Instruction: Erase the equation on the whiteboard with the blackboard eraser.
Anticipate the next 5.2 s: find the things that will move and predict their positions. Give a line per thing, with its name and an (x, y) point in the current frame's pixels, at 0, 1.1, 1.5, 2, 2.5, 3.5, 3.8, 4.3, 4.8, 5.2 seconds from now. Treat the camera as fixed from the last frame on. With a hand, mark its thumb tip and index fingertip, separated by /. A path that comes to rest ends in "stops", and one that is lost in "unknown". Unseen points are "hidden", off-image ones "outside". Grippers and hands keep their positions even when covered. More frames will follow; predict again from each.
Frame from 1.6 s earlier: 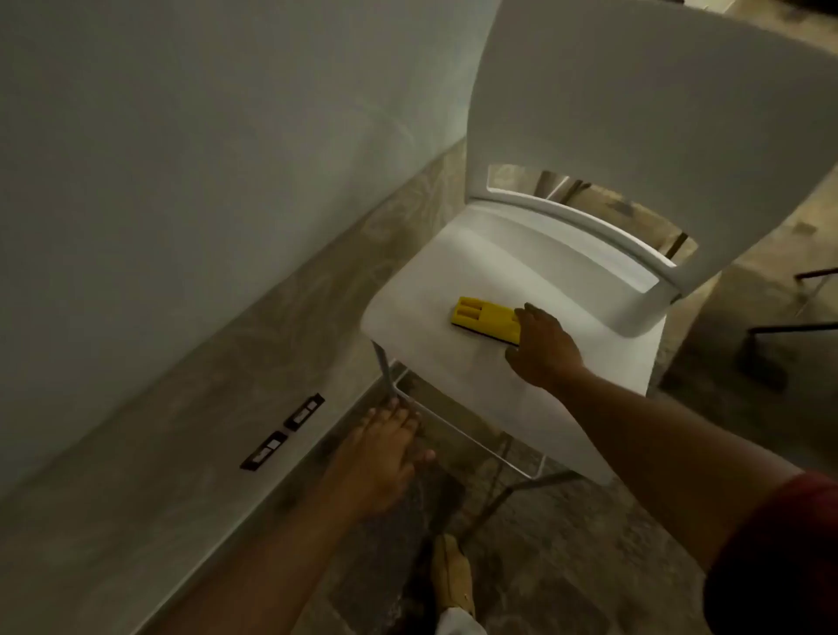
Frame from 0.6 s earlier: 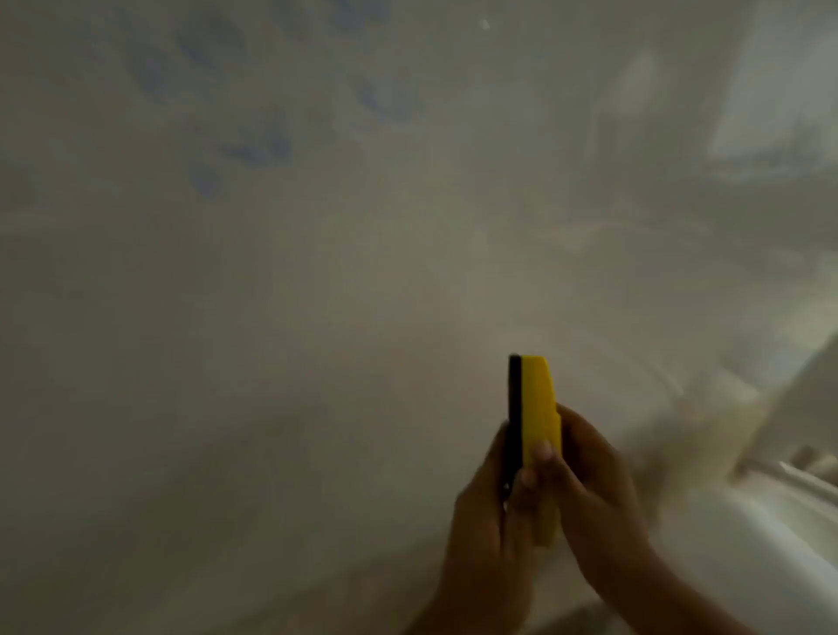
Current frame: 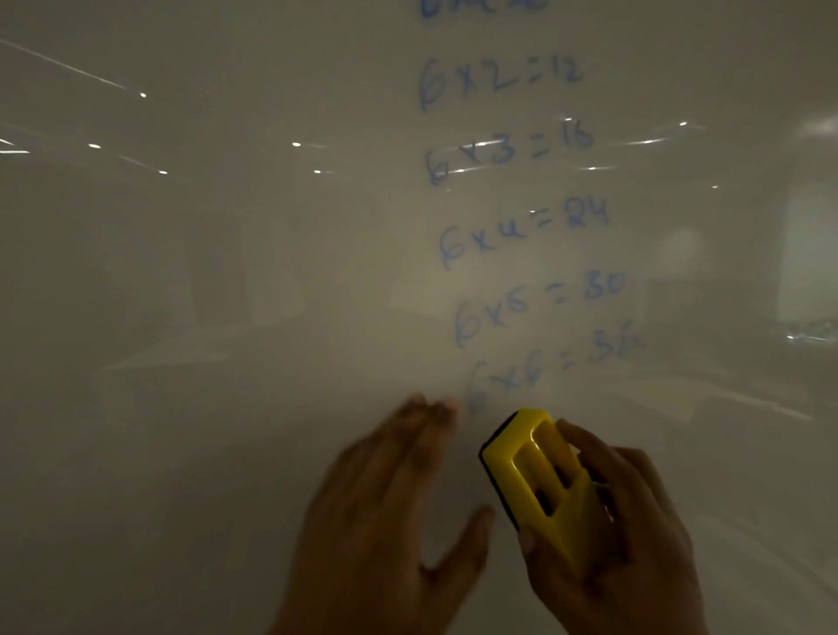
yellow blackboard eraser: (566, 521) (518, 459) (635, 387) (622, 339) (547, 338) (566, 359) (655, 253) (605, 261) (669, 202) (477, 229)
left hand: (484, 514)/(455, 407) (396, 373)/(352, 296) (399, 374)/(353, 295) (399, 374)/(352, 297) (377, 372)/(350, 301) (367, 371)/(351, 301) (365, 372)/(354, 303) (362, 374)/(343, 305) (360, 378)/(335, 313) (362, 374)/(335, 312)
right hand: (530, 544)/(551, 432) (491, 466)/(494, 413) (583, 398)/(610, 338) (580, 336)/(618, 276) (494, 360)/(517, 288) (537, 368)/(552, 301) (631, 227)/(671, 181) (557, 251)/(595, 191) (650, 167)/(702, 124) (444, 234)/(455, 160)

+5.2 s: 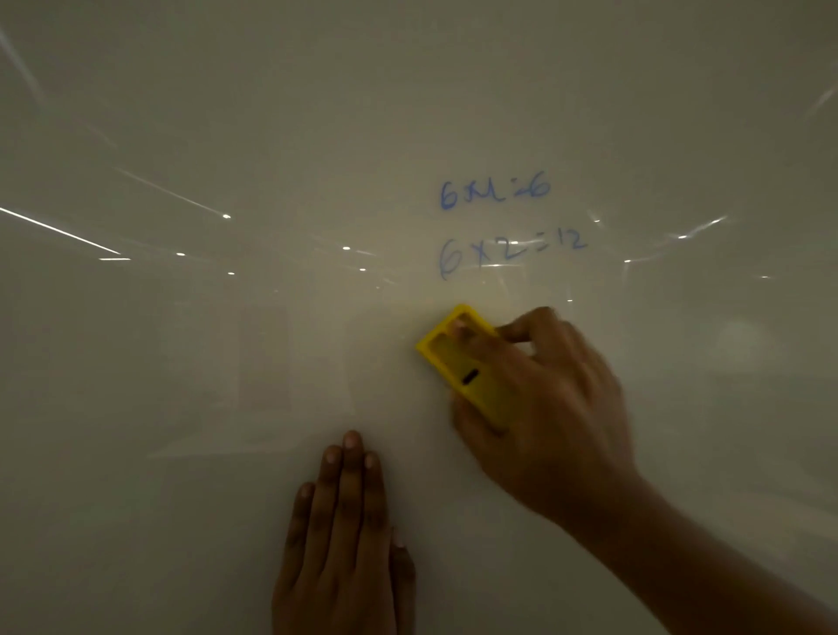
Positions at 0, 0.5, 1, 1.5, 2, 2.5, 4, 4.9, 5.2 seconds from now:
yellow blackboard eraser: (491, 386) (508, 369) (439, 303) (444, 303) (593, 202) (571, 304) (573, 399) (758, 403) (625, 184)
left hand: (378, 526)/(356, 456) (339, 466)/(331, 389) (321, 424)/(308, 354) (320, 425)/(307, 357) (323, 432)/(312, 362) (245, 459)/(218, 389) (277, 456)/(269, 376) (312, 449)/(287, 371) (307, 448)/(287, 375)
right hand: (460, 390)/(469, 323) (499, 360)/(512, 299) (402, 305)/(418, 237) (411, 310)/(428, 243) (565, 171)/(592, 132) (555, 281)/(559, 240) (554, 416)/(538, 376) (725, 383)/(737, 346) (598, 170)/(618, 134)

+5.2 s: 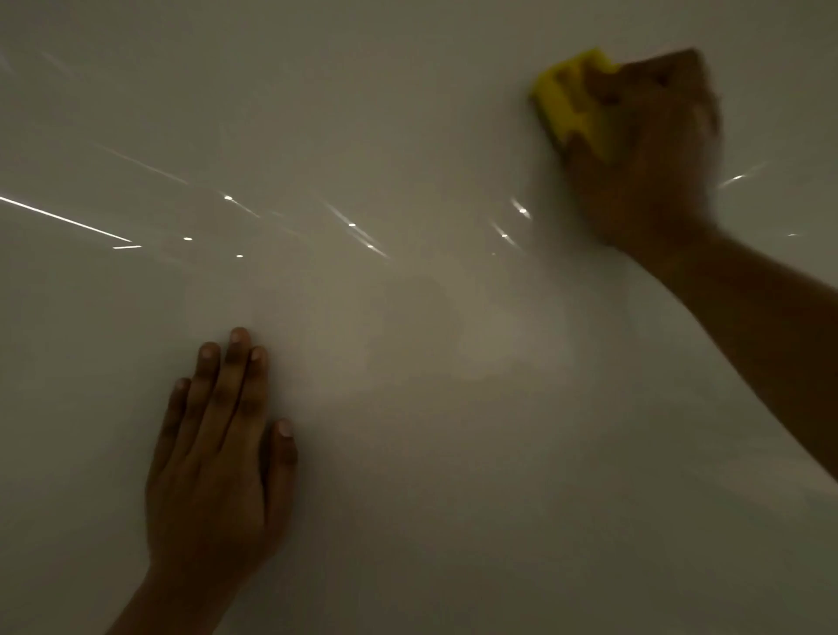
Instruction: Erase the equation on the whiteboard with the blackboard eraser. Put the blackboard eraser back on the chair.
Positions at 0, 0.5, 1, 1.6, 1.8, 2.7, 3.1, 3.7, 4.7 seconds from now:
yellow blackboard eraser: (598, 131) (409, 366) (668, 423) (476, 169) (345, 352) (406, 488) (410, 596) outside hidden
left hand: (272, 419)/(249, 348) (260, 418)/(249, 348) (267, 428)/(254, 355) (268, 425)/(253, 353) (267, 431)/(250, 362) (271, 551)/(265, 475) outside/(290, 535) outside unknown
right hand: (567, 116)/(591, 74) (415, 353)/(399, 312) (643, 434)/(647, 397) (457, 187)/(468, 128) (329, 367)/(306, 319) (387, 493)/(379, 463) outside/(374, 615) outside unknown

